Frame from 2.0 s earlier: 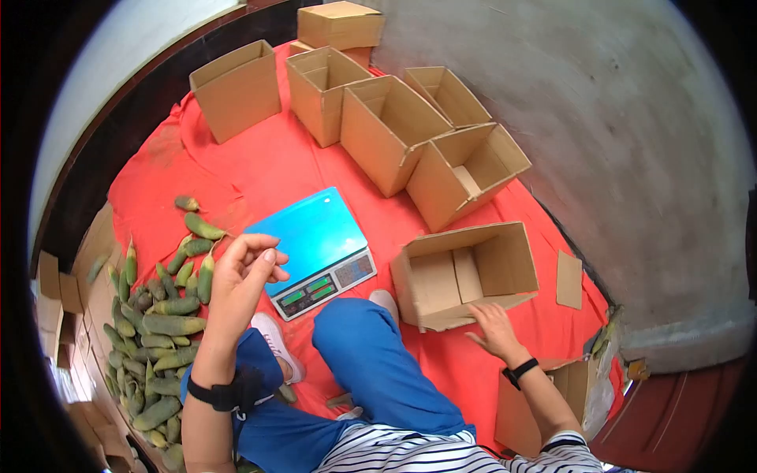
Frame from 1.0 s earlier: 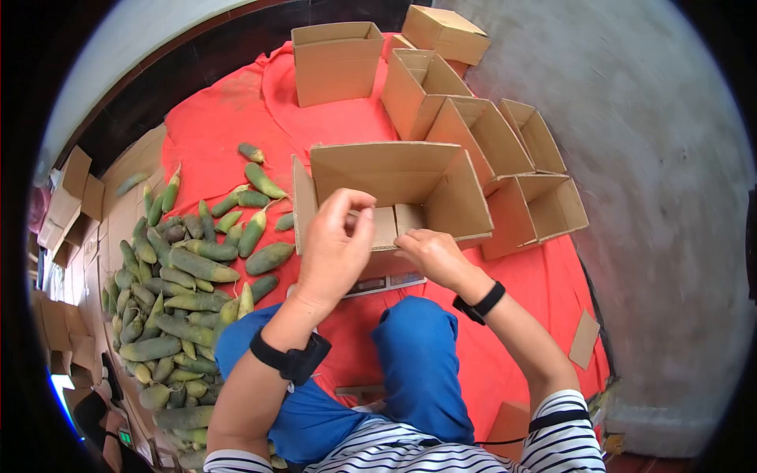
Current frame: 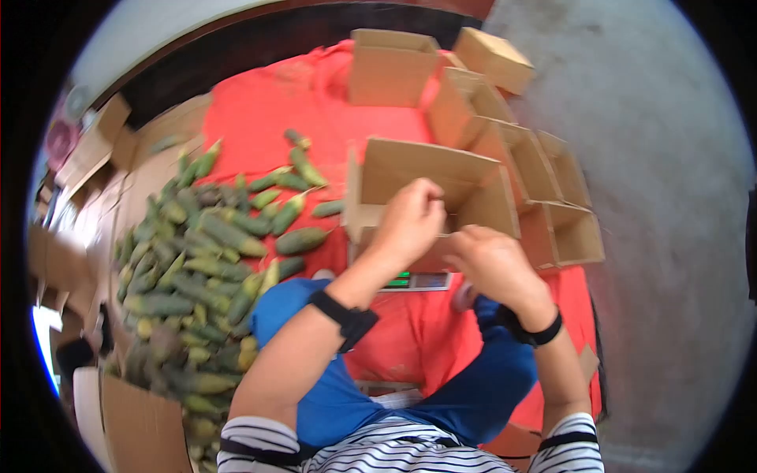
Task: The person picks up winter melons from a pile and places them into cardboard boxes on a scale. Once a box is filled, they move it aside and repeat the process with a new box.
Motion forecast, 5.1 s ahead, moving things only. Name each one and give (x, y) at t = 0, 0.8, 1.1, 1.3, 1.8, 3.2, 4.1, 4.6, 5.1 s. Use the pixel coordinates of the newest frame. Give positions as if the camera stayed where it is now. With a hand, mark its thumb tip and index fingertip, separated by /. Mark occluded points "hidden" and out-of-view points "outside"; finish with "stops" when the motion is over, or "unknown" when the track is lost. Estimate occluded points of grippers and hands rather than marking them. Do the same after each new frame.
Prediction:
open cardboard box: (428, 201) (419, 205) (407, 204) (407, 204) (416, 200) (419, 200) (431, 208) (417, 206) (421, 205)
green melon: hidden (198, 324) (198, 324) (198, 320) (422, 174) (395, 232) stops
green melon: hidden hidden hidden hidden hidden (201, 315) (426, 228) hidden hidden
left hand: (434, 201)/(433, 191) (275, 284)/(267, 275) (209, 356)/(188, 344) (211, 356)/(190, 346) (411, 202)/(398, 161) (209, 329)/(192, 316) (375, 206)/(369, 197) (238, 352)/(225, 337) (242, 354)/(229, 337)
right hand: (456, 260)/(456, 244) (453, 246)/(451, 236) (451, 240)/(450, 230) (451, 238)/(449, 228) (452, 245)/(450, 236) (451, 245)/(453, 239) stops

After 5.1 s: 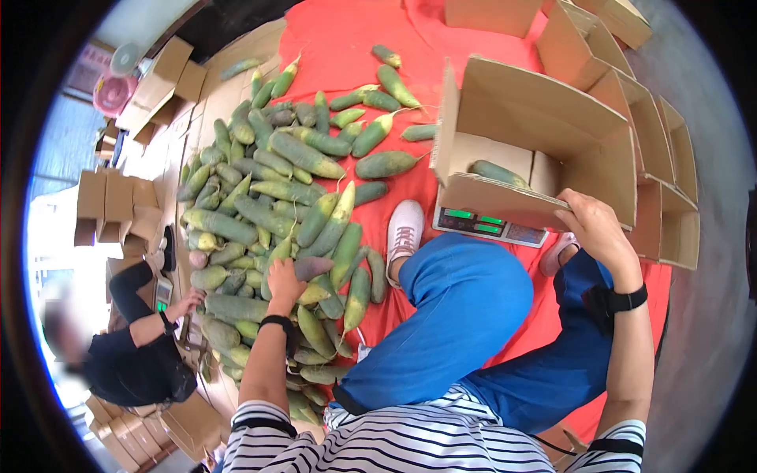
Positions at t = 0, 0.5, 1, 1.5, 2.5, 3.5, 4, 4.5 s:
open cardboard box: (535, 148) (549, 157) (540, 145) (532, 144) (559, 156) (525, 150) (536, 147) (549, 150)
purplish melon: (311, 268) (322, 177) (545, 177) stops
green melon: (280, 251) (280, 251) (280, 251) (284, 268) (494, 124) (523, 184) stops
green and yellow melon: (312, 293) (312, 293) (312, 293) (312, 293) hidden (300, 301) (293, 278) (489, 141)
left hand: (301, 284)/(290, 265) (311, 204)/(305, 195) (527, 170)/(505, 132) (283, 269)/(265, 258) (507, 168)/(507, 99) (307, 302)/(303, 279) (304, 283)/(285, 268) (446, 153)/(408, 107)

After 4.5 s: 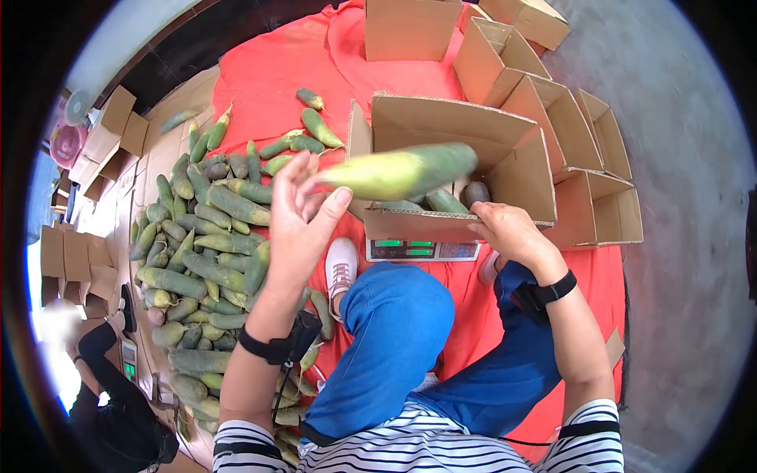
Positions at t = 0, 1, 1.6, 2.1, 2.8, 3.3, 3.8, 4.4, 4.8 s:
open cardboard box: (453, 169) (421, 167) (433, 164) (441, 165) (416, 166) (455, 166) (474, 179) (452, 169) (427, 172)
green and yellow melon: (400, 171) (449, 188) stops
green melon: (258, 267) (258, 267) (269, 272) (424, 160) (401, 178) (390, 186) stops
long pale-tipped green melon: (272, 271) (272, 271) hidden hidden (284, 265) (267, 264) (443, 115) (439, 164) (439, 164)
left hand: (339, 196)/(308, 159) (260, 291)/(243, 279) (261, 282)/(267, 285) (328, 185)/(312, 158) (282, 284)/(266, 269) (280, 290)/(267, 271) (461, 163)/(473, 109) (295, 332)/(288, 320) (292, 350)/(277, 344)

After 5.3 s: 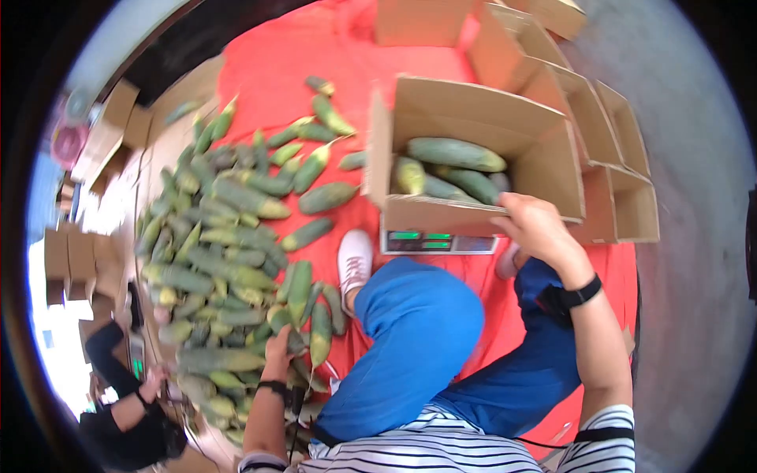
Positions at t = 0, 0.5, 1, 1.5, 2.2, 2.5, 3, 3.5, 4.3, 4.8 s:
green and yellow melon: (284, 326) (397, 139) (465, 183) stops
green and yellow melon: (299, 291) (299, 291) (299, 291) (300, 286) (285, 173) (440, 145) (443, 167) stops
purplish melon: hidden hidden hidden hidden (196, 353) (254, 323) (293, 303) (291, 295) (517, 179) (517, 179)
left hand: (289, 325)/(289, 332) (402, 186)/(379, 131) (302, 313)/(288, 299) (306, 306)/(288, 297) (306, 234)/(283, 187) (414, 165)/(394, 109) (301, 329)/(279, 307) (298, 308)/(275, 296) (398, 222)/(367, 169) (308, 359)/(298, 349)

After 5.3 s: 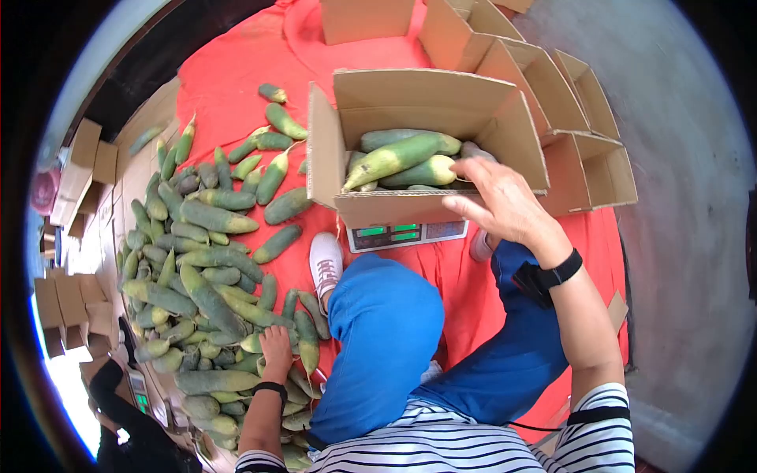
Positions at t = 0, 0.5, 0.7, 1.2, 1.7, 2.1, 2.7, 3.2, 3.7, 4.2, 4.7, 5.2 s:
open cardboard box: hidden hidden hidden (614, 272) (614, 272) (614, 272) (614, 272) (614, 272) (610, 266) (605, 306) (599, 319) (618, 253)
green melon: (267, 342) (269, 325) (267, 311) (264, 303) hidden hidden hidden hidden hidden hidden hidden hidden
left hand: (291, 353)/(282, 332) (273, 328)/(250, 313) (271, 317)/(249, 303) (266, 301)/(244, 286) (253, 289)/(240, 261) (308, 341)/(291, 293) (341, 407)/(314, 334) (426, 144)/(406, 98) (415, 149)/(404, 132) (426, 142)/(415, 125) (381, 124)/(370, 109) (313, 136)/(286, 124)
right hand: (453, 196)/(464, 173) (479, 176)/(492, 174) (479, 184)/(491, 181) (470, 204)/(484, 196) (584, 250)/(593, 230) unknown

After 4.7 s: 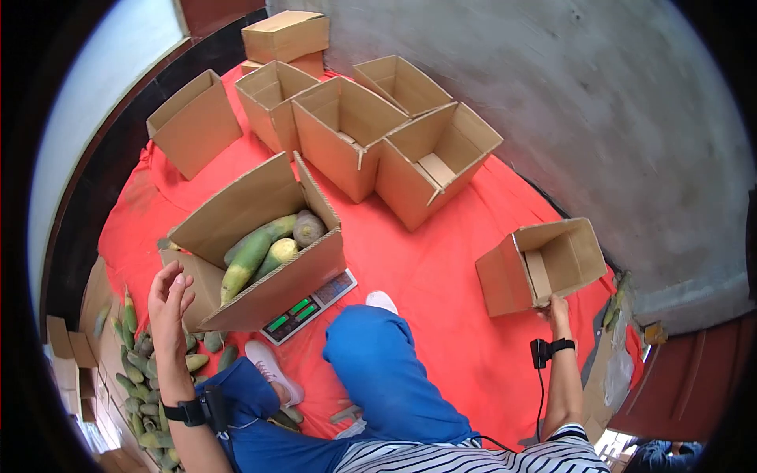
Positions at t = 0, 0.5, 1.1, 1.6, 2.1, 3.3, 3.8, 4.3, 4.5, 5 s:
open cardboard box: (254, 248) (254, 248) (264, 247) (273, 234) (302, 230) (513, 368) stops
open cardboard box: (541, 267) (502, 205) (509, 201) (509, 201) (509, 201) (509, 201) (466, 253) (428, 266) (354, 251) (235, 247)
left hand: (177, 276)/(177, 264) (172, 290)/(158, 289) (193, 297)/(192, 294) (197, 298)/(198, 298) (208, 285)/(211, 285) (258, 360)/(259, 357) (222, 415)/(202, 395) (214, 425)/(194, 406) stops
right hand: (550, 295)/(541, 296) (477, 201)/(476, 195) (310, 201)/(333, 194) (317, 200)/(330, 192) (370, 205)/(382, 207) (515, 245)/(522, 233) (414, 305)/(426, 294) (443, 312)/(447, 306) (374, 311)/(381, 303) (225, 293)/(223, 284)

